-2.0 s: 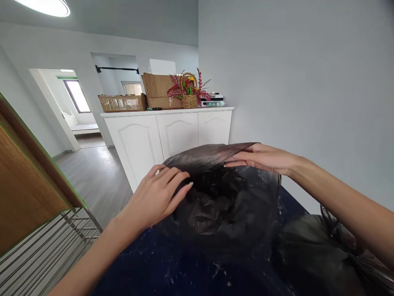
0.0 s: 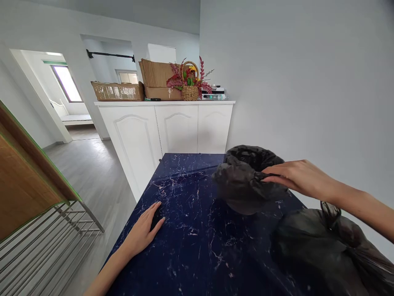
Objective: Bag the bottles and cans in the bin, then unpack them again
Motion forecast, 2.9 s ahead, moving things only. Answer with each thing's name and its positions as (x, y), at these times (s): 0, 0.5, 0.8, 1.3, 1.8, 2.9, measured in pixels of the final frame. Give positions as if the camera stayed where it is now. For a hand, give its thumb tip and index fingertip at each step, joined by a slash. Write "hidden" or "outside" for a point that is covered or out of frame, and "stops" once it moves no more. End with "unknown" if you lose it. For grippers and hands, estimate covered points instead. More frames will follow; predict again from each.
small pinkish waste bin: (247, 194) (280, 187) stops
black bin liner: (249, 174) (286, 171) (292, 170) stops
left hand: (163, 220)/(162, 202) (163, 219)/(163, 203) (164, 218)/(162, 203) (179, 209)/(177, 196) stops
right hand: (265, 177)/(262, 177) (295, 172)/(289, 160) (248, 221)/(241, 212) (218, 202)/(215, 208) (216, 206)/(215, 214) (215, 207)/(214, 215)

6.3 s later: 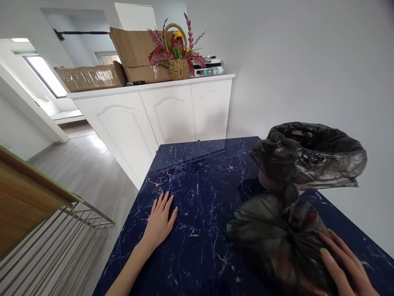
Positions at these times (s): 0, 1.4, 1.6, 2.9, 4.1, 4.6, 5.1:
black plastic garbage bag: (284, 243) (214, 226) (208, 227) (215, 234) (230, 234) (228, 256) (224, 275)
orange soda can: hidden hidden hidden (205, 257) (206, 263) (199, 266) (204, 269)
orange soda can: hidden hidden hidden hidden (249, 230) (248, 247) (248, 248)
clear bottle with teal cap: hidden hidden hidden (211, 204) (215, 208) (214, 209) (216, 211)
left hand: (176, 210)/(174, 195) (191, 235)/(195, 221) (193, 232)/(199, 224) (181, 218)/(183, 211) (187, 197)/(186, 187) (178, 204)/(173, 214) (206, 289)/(221, 276)
right hand: (317, 255)/(311, 234) (211, 247)/(207, 227) (205, 253)/(199, 232) (233, 245)/(230, 243) (230, 269)/(222, 258) unknown

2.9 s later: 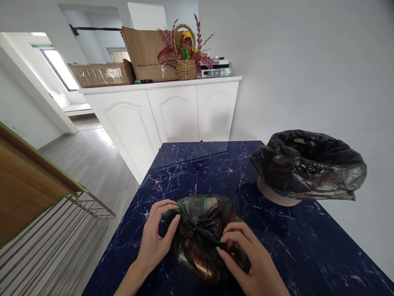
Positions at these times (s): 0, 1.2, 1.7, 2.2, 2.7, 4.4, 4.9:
black plastic garbage bag: (204, 234) (215, 236) (212, 252) (209, 261) (207, 272) (205, 265) (205, 266)
orange soda can: (196, 255) (196, 260) (189, 262) (194, 266) (199, 270) (118, 235) (124, 230)
orange soda can: hidden (240, 234) (238, 250) (237, 251) (240, 247) stops
clear bottle with teal cap: (206, 205) (215, 208) (212, 213) (211, 224) (208, 218) stops
left hand: (175, 216)/(178, 210) (183, 197)/(183, 187) (174, 203)/(168, 211) (193, 284)/(208, 274) outside (130, 246)/(121, 230) (139, 230)/(124, 225)
right hand: (223, 247)/(220, 244) (218, 269)/(211, 257) unknown

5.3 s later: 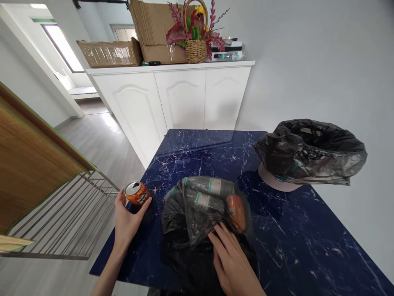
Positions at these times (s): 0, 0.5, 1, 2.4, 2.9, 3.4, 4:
black plastic garbage bag: (204, 230) (212, 229) (206, 220) (203, 216) stops
orange soda can: (138, 195) (139, 194) (139, 194) (139, 194) (139, 194) (139, 194) (138, 182)
clear bottle with teal cap: (205, 202) (206, 205) (207, 208) (101, 242) (82, 241) (112, 211) (125, 193)
left hand: (149, 198)/(128, 189) (203, 229)/(216, 220) (204, 215)/(209, 196) (125, 243)/(130, 211) (113, 236)/(119, 232) (140, 227)/(161, 210) (147, 212)/(166, 202)
right hand: (215, 253)/(203, 232) (231, 227)/(230, 204) (233, 209)/(229, 192) (241, 199)/(232, 190) (239, 200)/(231, 192) stops

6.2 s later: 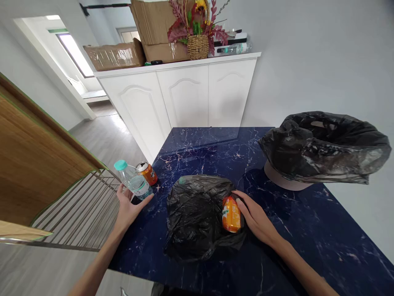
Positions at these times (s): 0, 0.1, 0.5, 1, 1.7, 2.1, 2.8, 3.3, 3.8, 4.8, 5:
black plastic garbage bag: (202, 217) (201, 217) (201, 214) (193, 212) (201, 212) (201, 212) (197, 216) (197, 215) (197, 215) (199, 212) (205, 211)
orange soda can: (231, 214) (230, 214) (225, 215) (220, 216) (197, 220) (185, 225) (119, 219) (125, 212) stops
right hand: (238, 201)/(231, 193) (237, 202)/(231, 193) (230, 217)/(228, 195) (225, 240)/(228, 194) (225, 236)/(226, 195) (225, 235)/(226, 195) (225, 234)/(226, 197) (226, 234)/(226, 197) (225, 234)/(226, 197) (225, 230)/(229, 195) (225, 229)/(228, 194)

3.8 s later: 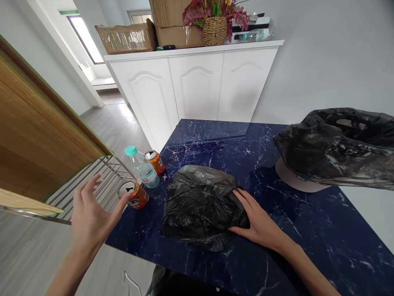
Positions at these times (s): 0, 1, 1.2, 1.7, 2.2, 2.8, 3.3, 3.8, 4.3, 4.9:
black plastic garbage bag: (202, 206) (205, 202) (210, 203) (212, 196) stops
clear bottle with teal cap: hidden hidden hidden (210, 172) (206, 176) (212, 182) (164, 200) (98, 225) (108, 208) (108, 210)
left hand: (130, 191)/(102, 172) (219, 219)/(227, 205) (212, 203)/(216, 186) (200, 177)/(202, 163) (196, 181)/(196, 169) (209, 187)/(206, 173) unknown
right hand: (230, 226)/(233, 190) (230, 223)/(237, 188) (230, 222)/(236, 188) (230, 217)/(238, 184) (232, 212)/(240, 182) stops

